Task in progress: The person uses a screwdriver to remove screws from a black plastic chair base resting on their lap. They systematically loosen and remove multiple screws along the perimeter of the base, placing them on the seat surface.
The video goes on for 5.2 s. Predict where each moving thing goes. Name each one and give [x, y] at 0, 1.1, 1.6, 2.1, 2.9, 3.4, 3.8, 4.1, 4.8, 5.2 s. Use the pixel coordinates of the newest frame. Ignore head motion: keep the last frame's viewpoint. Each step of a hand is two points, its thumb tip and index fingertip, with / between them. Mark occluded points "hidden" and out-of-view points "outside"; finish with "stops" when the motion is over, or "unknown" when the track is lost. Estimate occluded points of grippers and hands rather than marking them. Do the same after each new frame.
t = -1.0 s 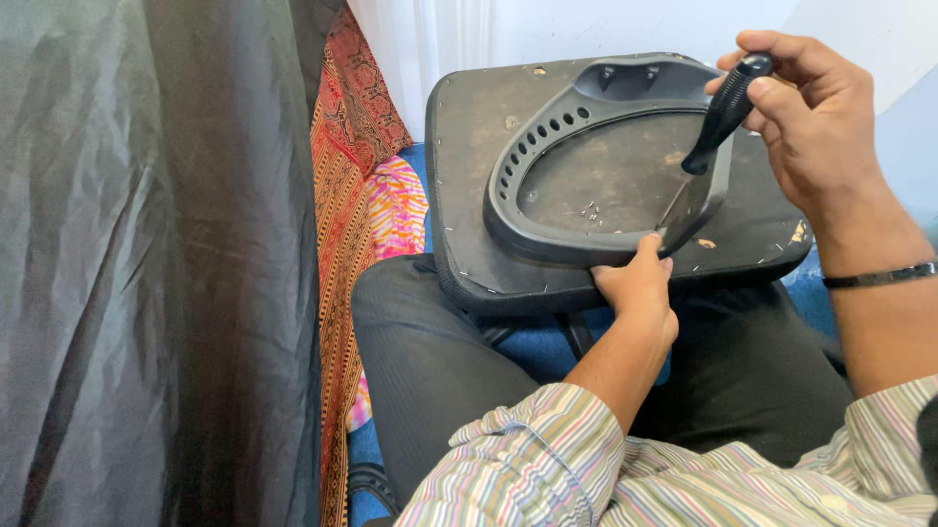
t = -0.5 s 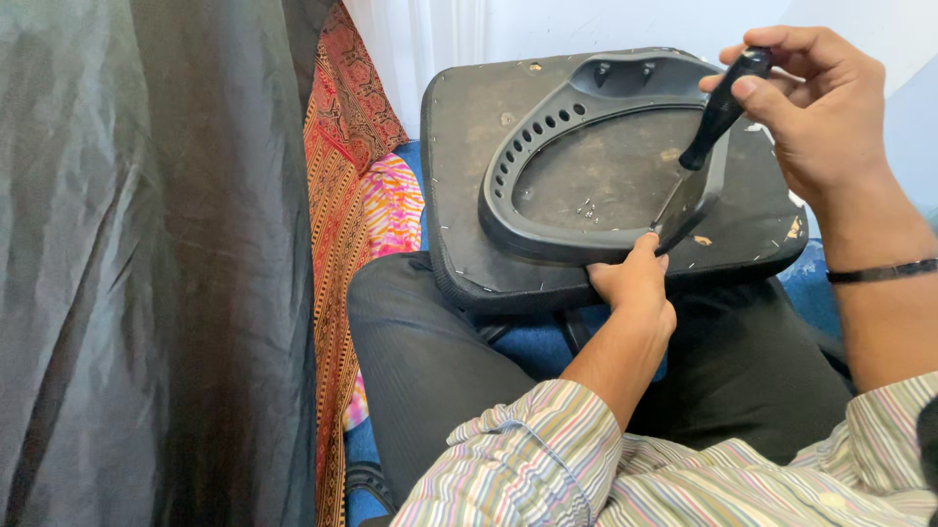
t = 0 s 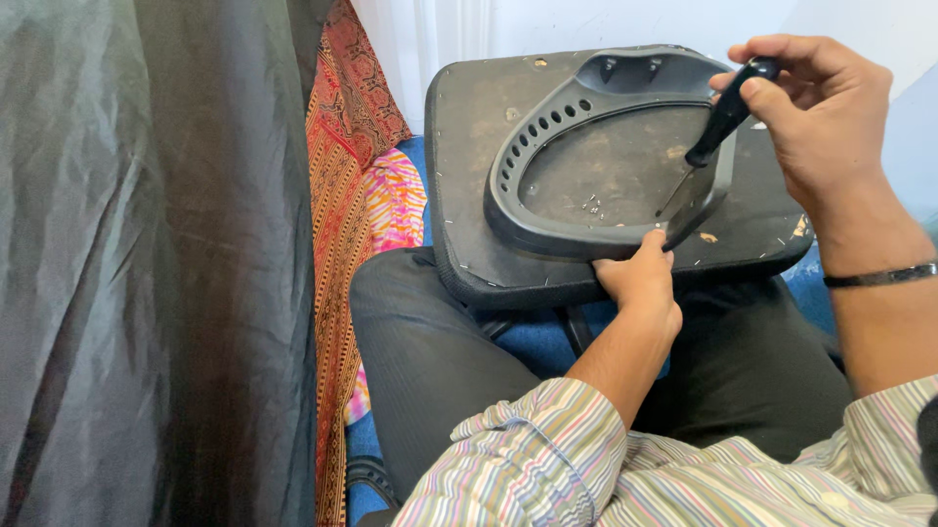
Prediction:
black-handled screwdriver: [715, 132] [722, 131] [721, 137] [723, 133] [726, 142] [732, 146] [727, 145] [725, 140] [849, 72] [802, 151]
left hand: [661, 231]/[618, 232] [661, 235]/[616, 227] [654, 247]/[617, 226] [659, 247]/[622, 228] [675, 254]/[624, 228] [674, 252]/[626, 231] [673, 250]/[629, 232] stops
right hand: [750, 81]/[753, 45] [763, 69]/[772, 39] [753, 86]/[781, 56] [762, 81]/[776, 49] [745, 68]/[774, 54] [758, 75]/[777, 66] [730, 90]/[778, 53] [755, 87]/[764, 54] outside/[863, 39] [682, 169]/[669, 160]

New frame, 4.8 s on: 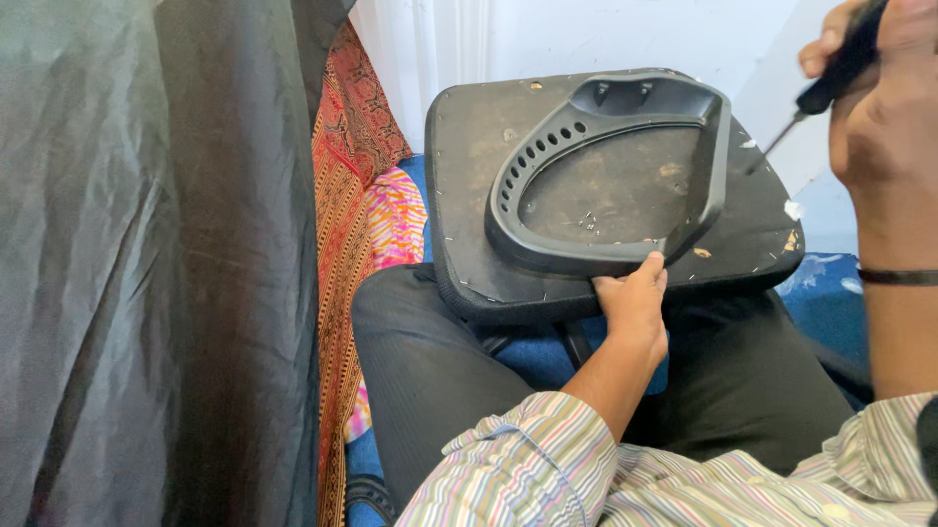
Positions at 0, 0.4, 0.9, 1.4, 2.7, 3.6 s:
black-handled screwdriver: [821, 92] [782, 166] [765, 152] [761, 157] [779, 151] [753, 151]
left hand: [660, 257]/[620, 243] [661, 255]/[618, 244] [660, 251]/[625, 253] [663, 255]/[620, 244] [665, 254]/[635, 269] [667, 251]/[635, 255]
right hand: [894, 16]/[832, 61] [669, 183]/[657, 175] [664, 239]/[657, 231] [663, 237]/[657, 232] [677, 230]/[665, 224] [670, 236]/[670, 230]

